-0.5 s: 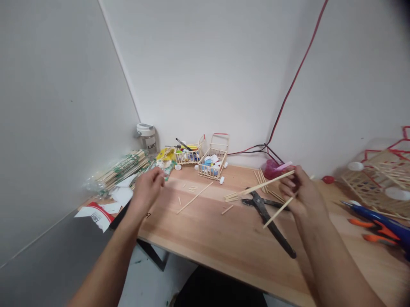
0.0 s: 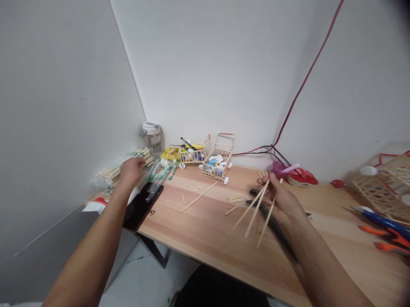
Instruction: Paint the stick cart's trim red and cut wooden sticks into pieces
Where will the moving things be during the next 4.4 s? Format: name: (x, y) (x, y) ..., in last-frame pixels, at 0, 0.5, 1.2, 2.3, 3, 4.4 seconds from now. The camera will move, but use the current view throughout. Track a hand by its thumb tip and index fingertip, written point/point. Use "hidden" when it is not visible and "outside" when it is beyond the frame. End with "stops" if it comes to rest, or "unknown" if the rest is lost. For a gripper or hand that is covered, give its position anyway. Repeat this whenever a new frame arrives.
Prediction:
bunch of wooden sticks: (261, 209) (267, 216) (262, 217) (261, 220) (260, 217) (260, 215)
single wooden stick: hidden hidden hidden (152, 156) (230, 191) (248, 218)
left hand: (144, 166)/(146, 165) (149, 176)/(148, 175) (163, 167)/(162, 170) (149, 166)/(150, 166) (222, 206)/(227, 205) unknown
right hand: (267, 171)/(266, 181) (260, 171)/(262, 186) (253, 177)/(245, 176) (248, 181)/(241, 181) (251, 177)/(244, 176) (254, 176)/(253, 186)

